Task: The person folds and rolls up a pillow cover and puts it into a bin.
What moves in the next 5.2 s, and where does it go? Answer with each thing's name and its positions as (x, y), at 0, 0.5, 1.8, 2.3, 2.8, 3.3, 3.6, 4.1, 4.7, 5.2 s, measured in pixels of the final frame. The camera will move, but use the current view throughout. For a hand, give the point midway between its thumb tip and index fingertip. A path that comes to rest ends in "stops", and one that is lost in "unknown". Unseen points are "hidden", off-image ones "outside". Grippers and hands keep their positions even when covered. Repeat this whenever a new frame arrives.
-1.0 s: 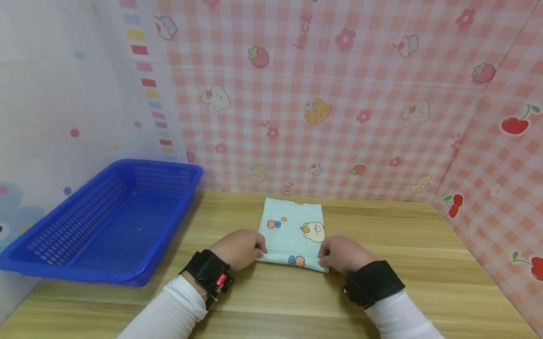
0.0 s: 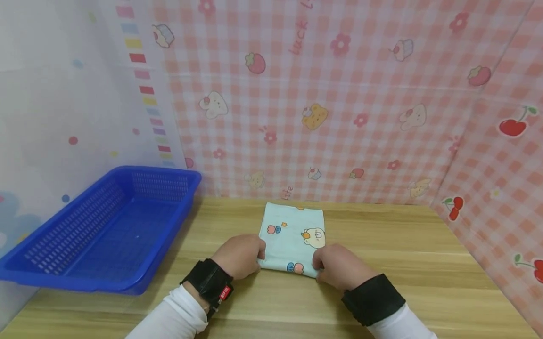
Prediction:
right hand: (314, 271) (314, 264) (314, 264) (313, 262) (317, 260) (315, 266) (315, 264) (313, 260) (314, 258) (313, 267)

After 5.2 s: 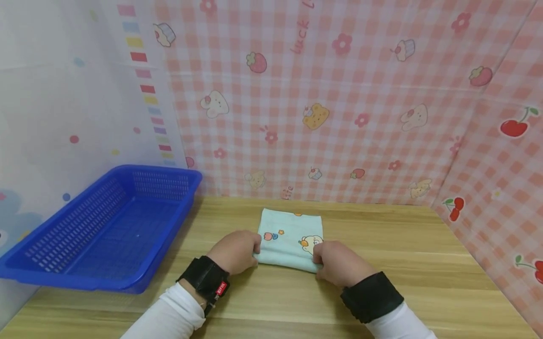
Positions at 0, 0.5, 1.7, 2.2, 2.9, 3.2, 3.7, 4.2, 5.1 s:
right hand: (314, 267) (314, 262) (314, 260) (315, 257) (316, 263) (314, 261) stops

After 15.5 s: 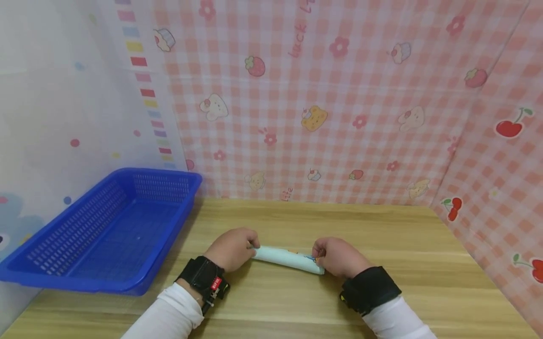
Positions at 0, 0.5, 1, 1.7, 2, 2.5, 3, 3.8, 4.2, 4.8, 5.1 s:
light blue patterned pillow cover: (288, 259) (286, 259) (286, 256) (287, 253) (286, 254) (287, 252) (289, 253) (290, 253) (288, 252) (278, 251) (276, 249)
left hand: (257, 247) (258, 252) (259, 247) (259, 243) (259, 243) (259, 242) (277, 248) (283, 248) (285, 246) (280, 249) (278, 250)
right hand: (313, 257) (309, 264) (309, 257) (310, 251) (308, 252) (306, 252) (307, 252) (307, 259) (305, 258) (300, 258) (298, 256)

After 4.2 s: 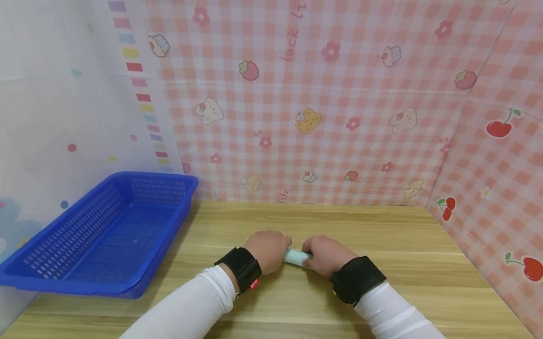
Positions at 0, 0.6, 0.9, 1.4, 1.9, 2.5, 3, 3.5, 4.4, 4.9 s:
light blue patterned pillow cover: (284, 253) (274, 252) (272, 251) (261, 234) (233, 214) (171, 199) (135, 204) (123, 222) (124, 239) hidden
left hand: (280, 247) (276, 251) (274, 251) (266, 237) (243, 218) (186, 205) (149, 210) (139, 224) (131, 242) unknown
right hand: (301, 259) (295, 259) (294, 257) (313, 232) (319, 226) (322, 228) stops

